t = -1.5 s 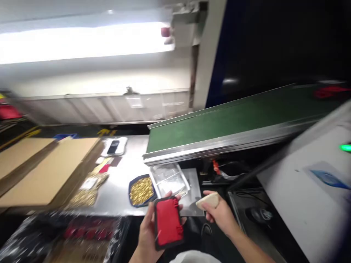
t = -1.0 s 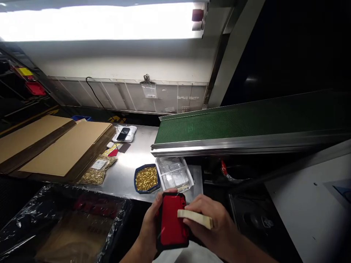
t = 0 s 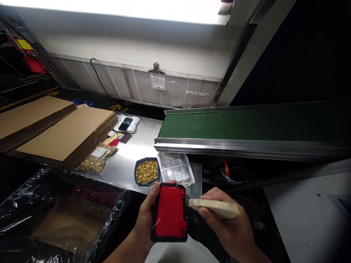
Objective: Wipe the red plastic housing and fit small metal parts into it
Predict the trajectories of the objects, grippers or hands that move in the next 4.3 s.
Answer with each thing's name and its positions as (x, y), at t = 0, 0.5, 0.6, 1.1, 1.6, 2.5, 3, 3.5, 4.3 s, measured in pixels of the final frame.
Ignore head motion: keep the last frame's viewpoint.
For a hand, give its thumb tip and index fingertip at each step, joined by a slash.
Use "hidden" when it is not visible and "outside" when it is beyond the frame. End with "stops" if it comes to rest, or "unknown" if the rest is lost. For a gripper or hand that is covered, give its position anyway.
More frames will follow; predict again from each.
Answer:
red and black plastic housing: (169, 213) (172, 215) (172, 213) (188, 209) (189, 210) (176, 217) (165, 222) (174, 219) (163, 227)
beige half-round wiping pad: (214, 208) (193, 224) (217, 198) (204, 188) (207, 187) (191, 188) (186, 195) (186, 190) (186, 190)
left hand: (161, 183)/(175, 183) (160, 187)/(174, 188) (156, 187)/(171, 185) (190, 228)/(171, 188) unknown
right hand: (201, 210)/(202, 206) (185, 228)/(184, 220) (203, 201)/(199, 190) (206, 187)/(195, 184) (211, 186)/(199, 183) (192, 184)/(190, 191) (187, 194)/(189, 199) (189, 239)/(183, 197) (178, 201)/(173, 212)

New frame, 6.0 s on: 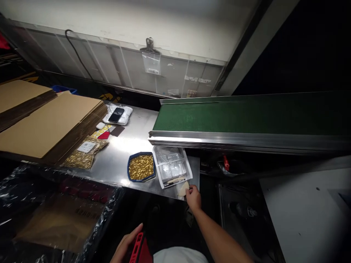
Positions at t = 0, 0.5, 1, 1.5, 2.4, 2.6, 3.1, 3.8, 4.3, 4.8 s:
red and black plastic housing: hidden hidden (162, 252) outside outside outside outside outside outside outside
small metal clippers: hidden (190, 170) (192, 177) (199, 202) (195, 231) (195, 232) (189, 240) (198, 237) (196, 236) (203, 232)
right hand: (186, 188)/(188, 188) (190, 170)/(193, 170) unknown

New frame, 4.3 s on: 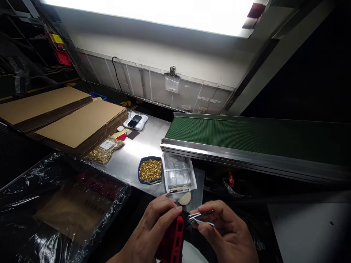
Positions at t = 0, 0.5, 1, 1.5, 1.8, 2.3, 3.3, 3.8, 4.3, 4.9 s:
red and black plastic housing: (172, 240) (172, 243) (173, 247) (174, 248) (173, 247) (174, 247) (162, 226) (156, 237) (157, 233) (152, 208)
small metal clippers: (199, 217) (204, 216) (194, 228) (195, 225) (194, 227) (195, 225) (196, 221) (199, 235) (201, 246) (175, 203)
left hand: (178, 249)/(181, 210) (176, 254)/(180, 212) outside/(182, 215) outside/(182, 217) outside/(182, 216) outside/(183, 217) (172, 248)/(166, 198) (156, 209)/(160, 213) (157, 205)/(162, 218) (139, 188)/(145, 197)
right hand: (201, 224)/(199, 213) (205, 223)/(204, 212) (198, 240)/(196, 222) (200, 233)/(197, 223) (197, 236)/(194, 222) (201, 232)/(199, 223) (195, 224)/(196, 222) unknown

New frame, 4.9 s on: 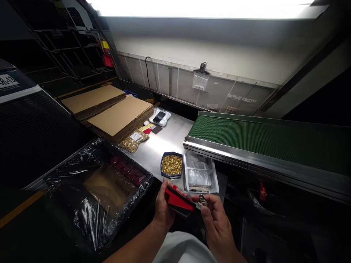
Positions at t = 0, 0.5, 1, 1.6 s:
red and black plastic housing: (179, 200) (167, 209) (144, 221) outside
small metal clippers: (202, 201) (185, 198) (169, 200) (172, 244)
right hand: (204, 207)/(201, 199) (186, 206)/(183, 197) (171, 205)/(166, 199) (179, 253)/(168, 251)

